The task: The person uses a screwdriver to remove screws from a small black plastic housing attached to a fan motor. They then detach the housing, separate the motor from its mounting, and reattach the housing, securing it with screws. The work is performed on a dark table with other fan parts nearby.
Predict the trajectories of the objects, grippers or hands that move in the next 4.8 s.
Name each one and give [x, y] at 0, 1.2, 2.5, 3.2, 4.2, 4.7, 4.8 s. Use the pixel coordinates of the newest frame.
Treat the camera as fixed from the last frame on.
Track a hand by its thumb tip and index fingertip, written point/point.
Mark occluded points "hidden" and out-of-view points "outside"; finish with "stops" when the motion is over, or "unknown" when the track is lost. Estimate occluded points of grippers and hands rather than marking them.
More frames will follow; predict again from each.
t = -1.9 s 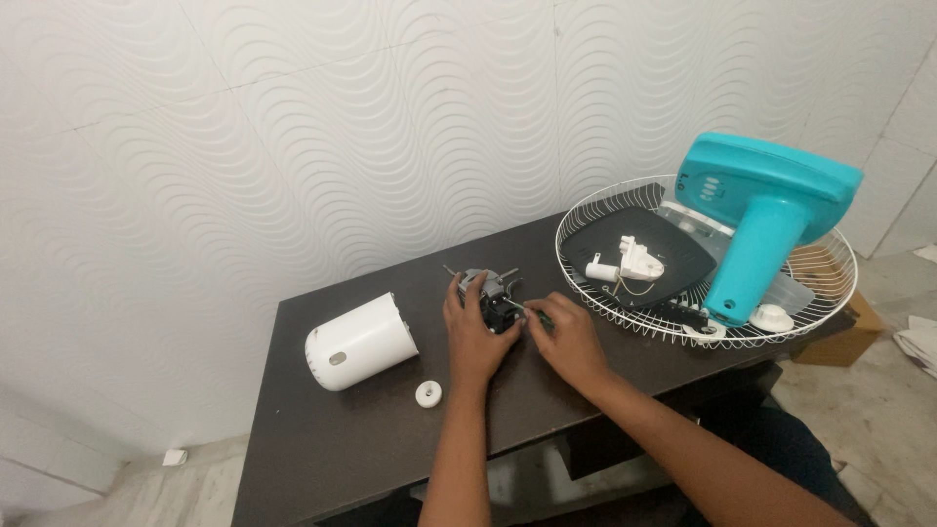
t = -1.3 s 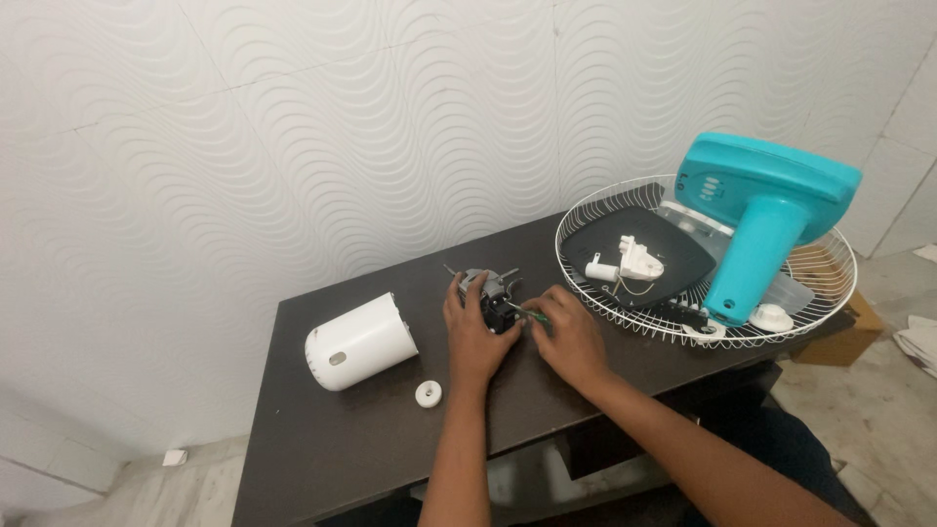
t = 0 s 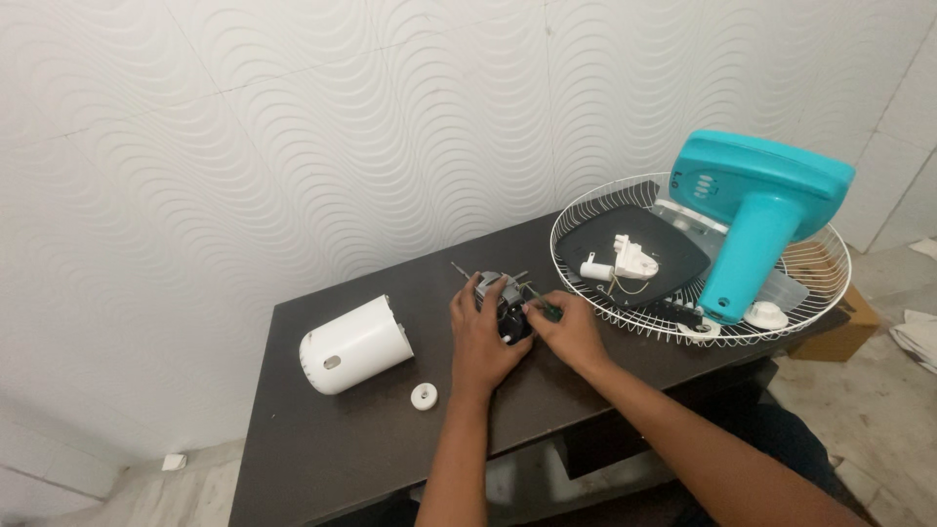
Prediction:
left hand: [530, 337]/[504, 279] [526, 328]/[492, 277] [371, 401]/[377, 396] [374, 419]/[373, 416] [531, 323]/[487, 268] stops
right hand: [527, 309]/[531, 309] [526, 313]/[525, 310] [519, 323]/[512, 324] [520, 319]/[511, 321] [539, 305]/[535, 300] stops

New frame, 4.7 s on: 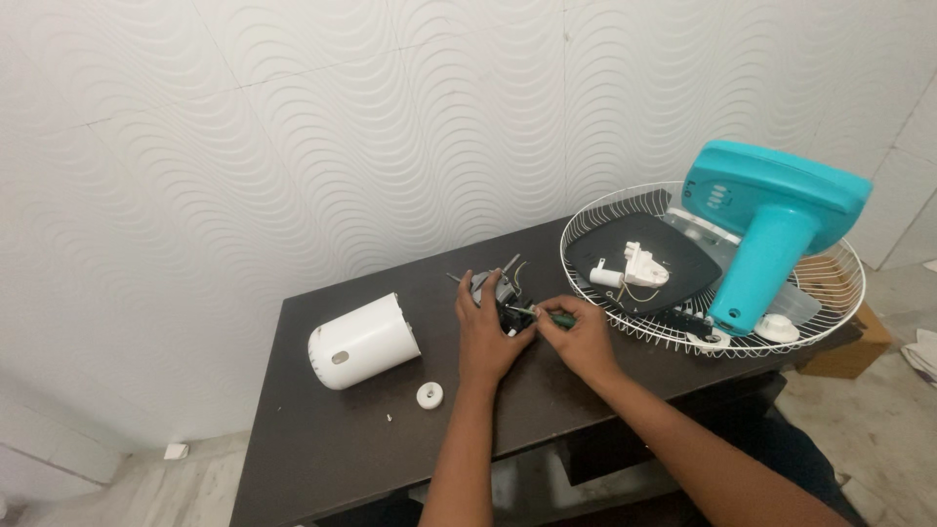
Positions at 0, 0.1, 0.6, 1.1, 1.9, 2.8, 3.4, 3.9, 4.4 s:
green-handled screwdriver: [549, 316] [548, 316] [544, 321] [543, 321] [526, 315] [534, 323] stops
right hand: [539, 313]/[538, 308] [537, 313]/[536, 309] [533, 312]/[534, 312] [534, 315]/[533, 311] [525, 329]/[526, 310] [532, 330]/[535, 311] stops

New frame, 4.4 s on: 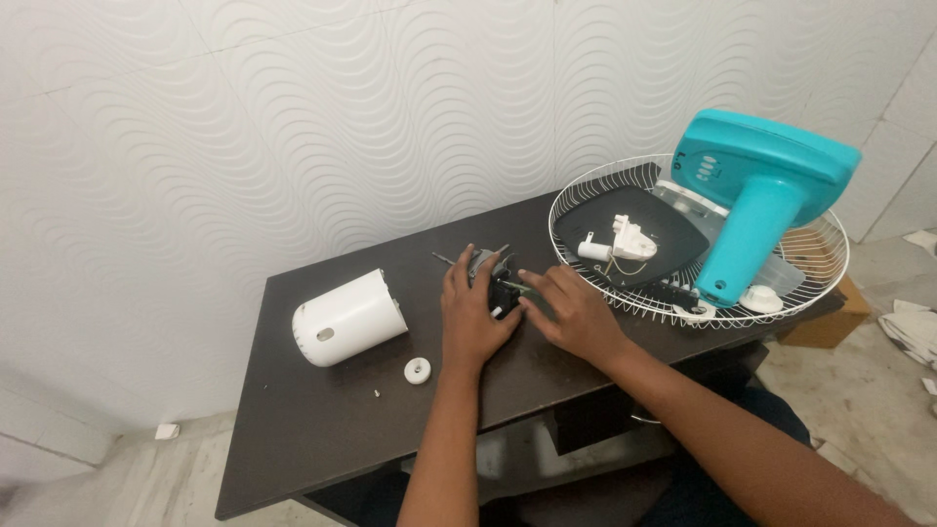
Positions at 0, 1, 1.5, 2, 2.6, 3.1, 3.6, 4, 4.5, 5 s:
green-handled screwdriver: [526, 290] [525, 288] [525, 288] [525, 290] [523, 286] [523, 288] [522, 290] [524, 290] [528, 292] [542, 307]

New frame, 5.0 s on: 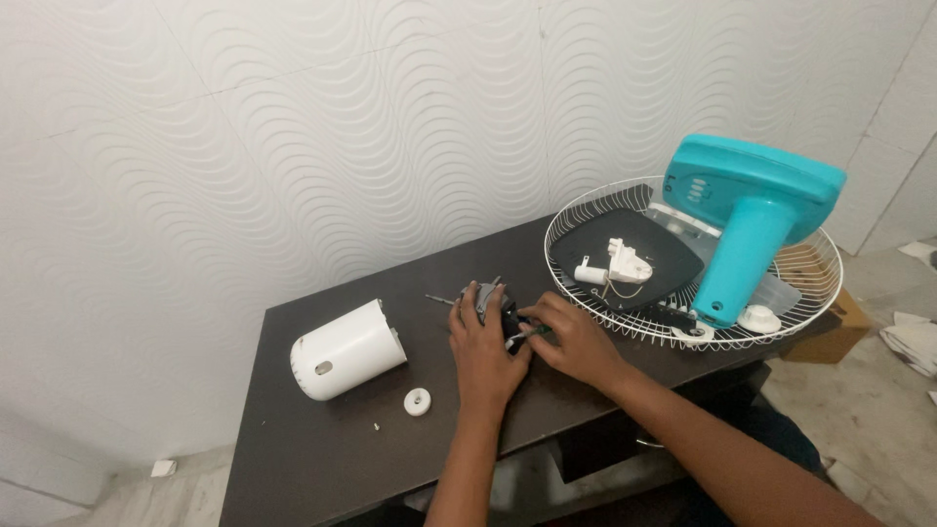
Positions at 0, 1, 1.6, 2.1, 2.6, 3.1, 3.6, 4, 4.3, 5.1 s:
green-handled screwdriver: [539, 331] [538, 307] [529, 318] [520, 317] stops
right hand: [527, 334]/[522, 314] [529, 319]/[527, 294] [528, 325]/[527, 315] [532, 326]/[524, 316] [531, 330]/[525, 318] [529, 327]/[526, 315] [538, 326]/[528, 313] [534, 329]/[525, 312] stops

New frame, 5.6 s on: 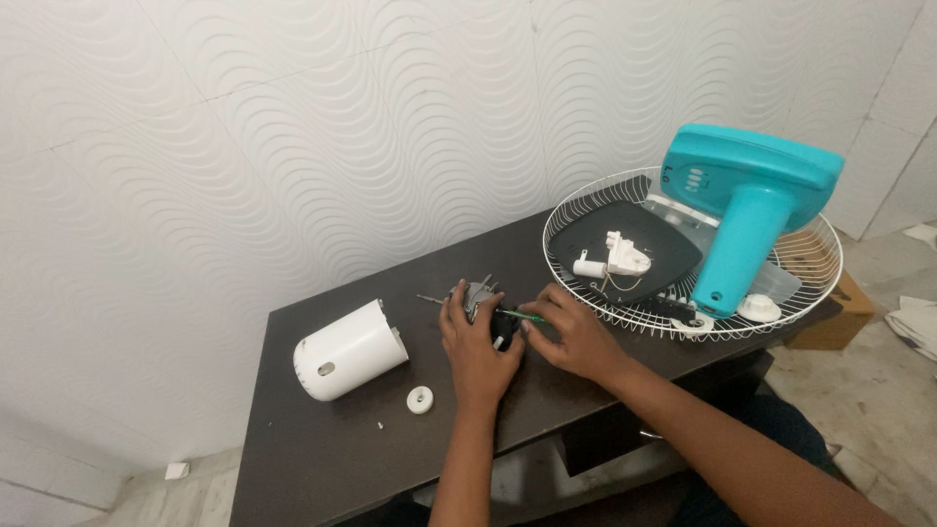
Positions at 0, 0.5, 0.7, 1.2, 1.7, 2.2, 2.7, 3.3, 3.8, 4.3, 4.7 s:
left hand: [520, 331]/[499, 297] [519, 339]/[502, 298] [521, 339]/[488, 284] [483, 332]/[485, 289] [484, 331]/[485, 290] [495, 322]/[486, 288] [490, 323]/[486, 291] [483, 326]/[488, 291] stops
right hand: [527, 327]/[524, 311] [540, 318]/[528, 309] [539, 312]/[533, 295] [511, 347]/[521, 318] [518, 338]/[524, 315] [517, 333]/[523, 316] [519, 334]/[528, 318] [516, 343]/[529, 319] [518, 341]/[531, 320] stops

